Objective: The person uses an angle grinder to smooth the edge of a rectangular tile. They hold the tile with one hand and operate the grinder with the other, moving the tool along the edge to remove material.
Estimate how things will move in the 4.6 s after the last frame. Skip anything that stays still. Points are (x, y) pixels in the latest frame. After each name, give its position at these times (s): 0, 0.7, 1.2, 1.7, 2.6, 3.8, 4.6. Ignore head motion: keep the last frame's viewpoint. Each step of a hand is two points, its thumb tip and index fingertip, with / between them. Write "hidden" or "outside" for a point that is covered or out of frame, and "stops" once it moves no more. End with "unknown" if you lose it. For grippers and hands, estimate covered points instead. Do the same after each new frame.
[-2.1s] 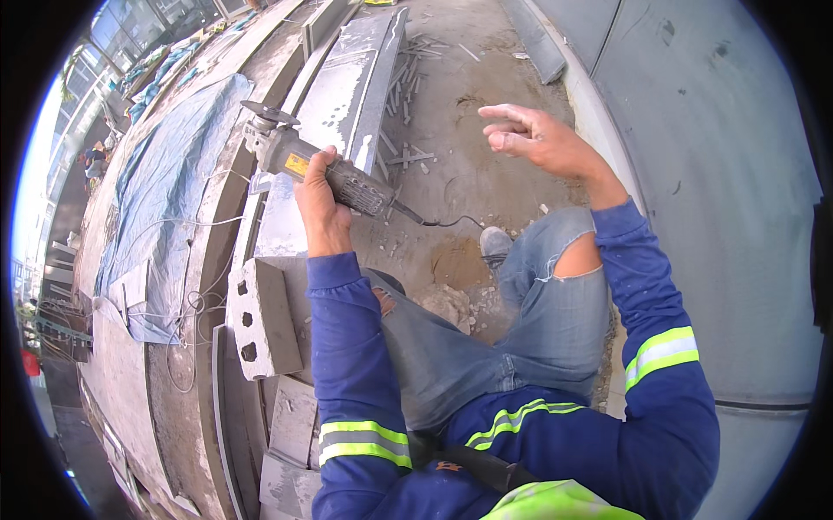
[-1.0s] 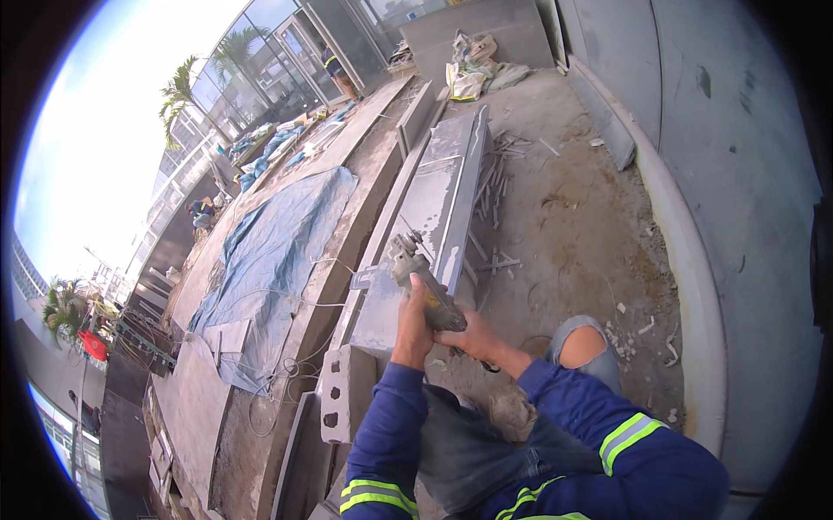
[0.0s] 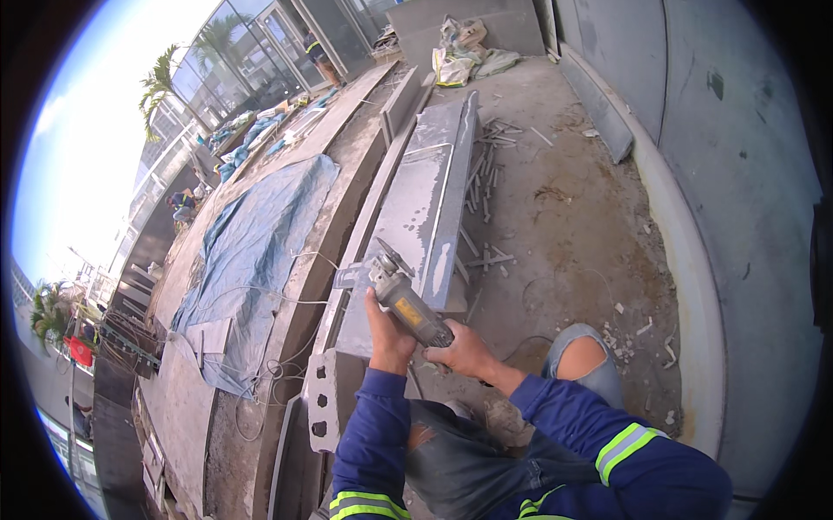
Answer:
gray corded angle grinder with yellow label: (407, 303) (412, 305) (409, 307) (426, 280) (445, 244) (445, 229) (442, 235)
left hand: (366, 289)/(405, 283) (377, 288)/(412, 285) (375, 288)/(402, 281) (431, 280)/(437, 283) (446, 239)/(445, 254) (441, 221)/(441, 234) (437, 227)/(437, 240)
right hand: (426, 355)/(433, 339) (426, 355)/(434, 339) (427, 360)/(430, 345) (436, 334)/(438, 323) (443, 259)/(443, 271) (446, 236)/(438, 246) (446, 241)/(436, 252)

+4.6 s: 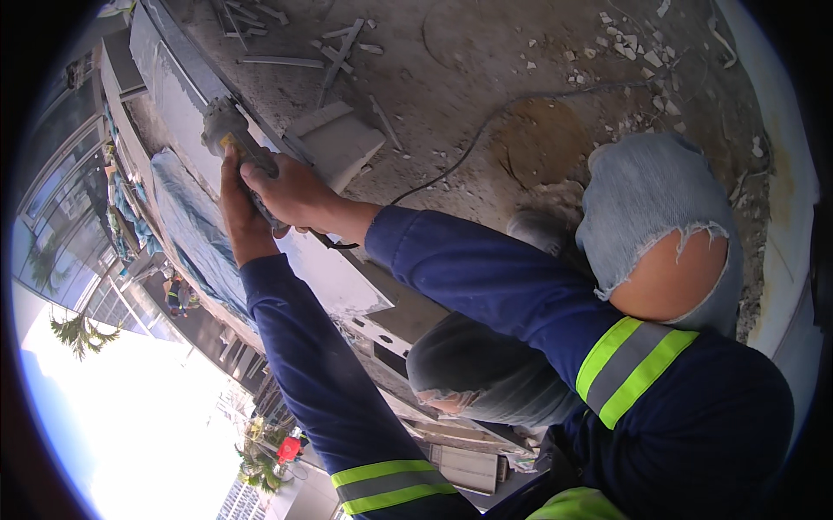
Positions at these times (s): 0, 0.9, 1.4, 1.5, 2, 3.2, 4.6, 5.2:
gray corded angle grinder with yellow label: (243, 148) (249, 159) (248, 157) (246, 155) (247, 159) (247, 152) (254, 161) (250, 155)
left hand: (229, 150)/(253, 146) (235, 156)/(265, 157) (231, 151)/(261, 153) (231, 149)/(260, 150) (233, 152)/(261, 151) (233, 143)/(259, 148) (242, 152)/(271, 154) (238, 146)/(267, 150)
right hand: (246, 170)/(267, 163) (259, 174)/(274, 196) (256, 172)/(271, 196) (253, 171)/(271, 192) (257, 175)/(272, 201) (250, 162)/(269, 198) (261, 176)/(276, 213) (255, 167)/(270, 205)

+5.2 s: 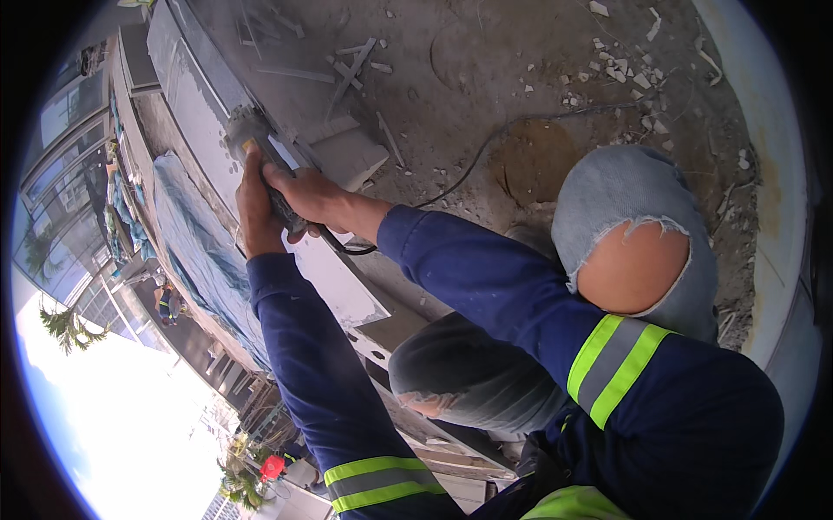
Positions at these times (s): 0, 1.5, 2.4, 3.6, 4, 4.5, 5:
gray corded angle grinder with yellow label: (262, 156) (269, 169) (274, 177) (273, 172) (272, 167) (277, 180) (274, 173)
left hand: (251, 146)/(276, 154) (261, 165)/(285, 171) (267, 173)/(289, 179) (265, 168)/(288, 175) (265, 161)/(286, 169) (270, 176)/(292, 182) (268, 167)/(290, 175)
right hand: (266, 166)/(276, 206) (279, 188)/(289, 224) (287, 196)/(297, 234) (285, 193)/(293, 226) (282, 184)/(290, 220) (288, 201)/(298, 232) (285, 190)/(291, 226)

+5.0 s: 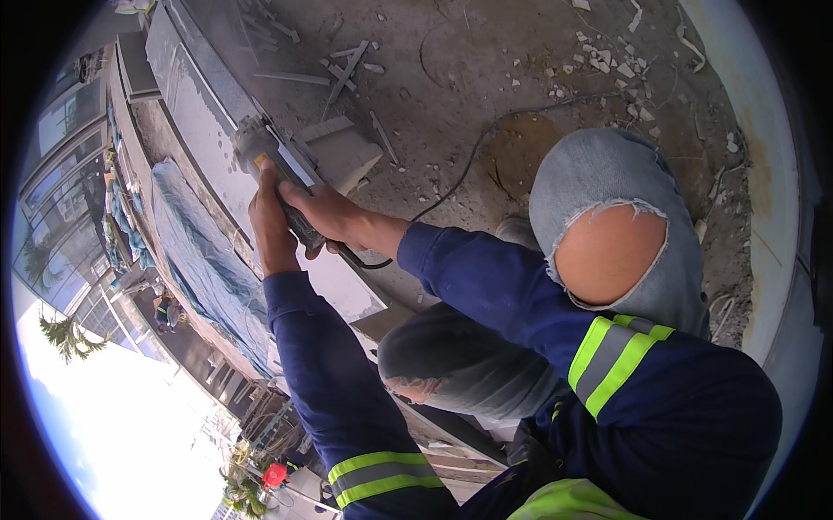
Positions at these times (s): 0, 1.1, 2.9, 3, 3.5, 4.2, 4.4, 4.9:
gray corded angle grinder with yellow label: (272, 169) (278, 179) (280, 180) (279, 177) (289, 188) (284, 180) (288, 183) (282, 174)
left hand: (266, 164)/(288, 173) (271, 176)/(294, 183) (275, 176)/(294, 188) (269, 172)/(291, 182) (282, 184)/(301, 194) (279, 175)/(299, 188) (281, 180)/(301, 191) (276, 168)/(295, 181)
right hand: (284, 185)/(289, 220) (292, 199)/(300, 233) (292, 199)/(299, 233) (287, 194)/(295, 227) (303, 207)/(308, 239) (297, 198)/(301, 234) (300, 203)/(305, 236) (291, 189)/(297, 225)

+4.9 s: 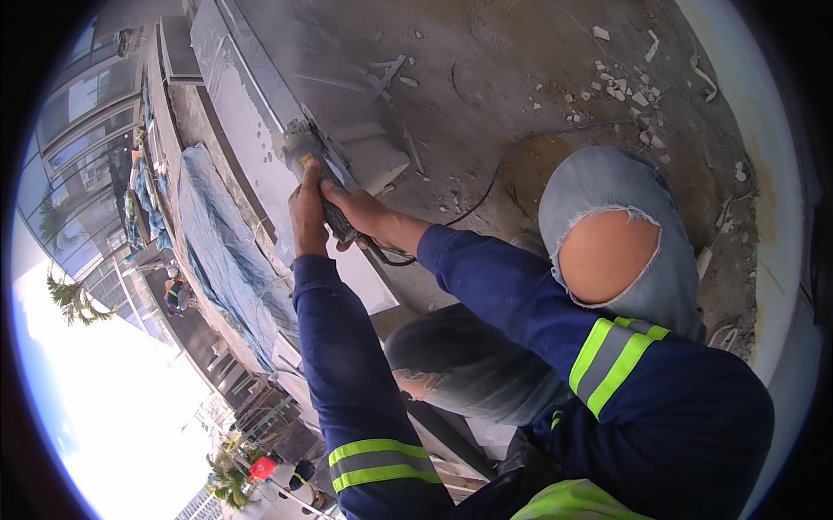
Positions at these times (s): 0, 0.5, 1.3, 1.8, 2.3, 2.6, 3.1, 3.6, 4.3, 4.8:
gray corded angle grinder with yellow label: (316, 168) (321, 181) (316, 172) (319, 172) (319, 174) (321, 180) (320, 174) (321, 179) stops
right hand: (323, 182)/(324, 217) (332, 197)/(334, 233) (323, 184)/(324, 223) (326, 187)/(326, 225) (326, 188)/(328, 226) (331, 196)/(332, 232) (327, 189)/(329, 226) (330, 197)/(331, 232) stops

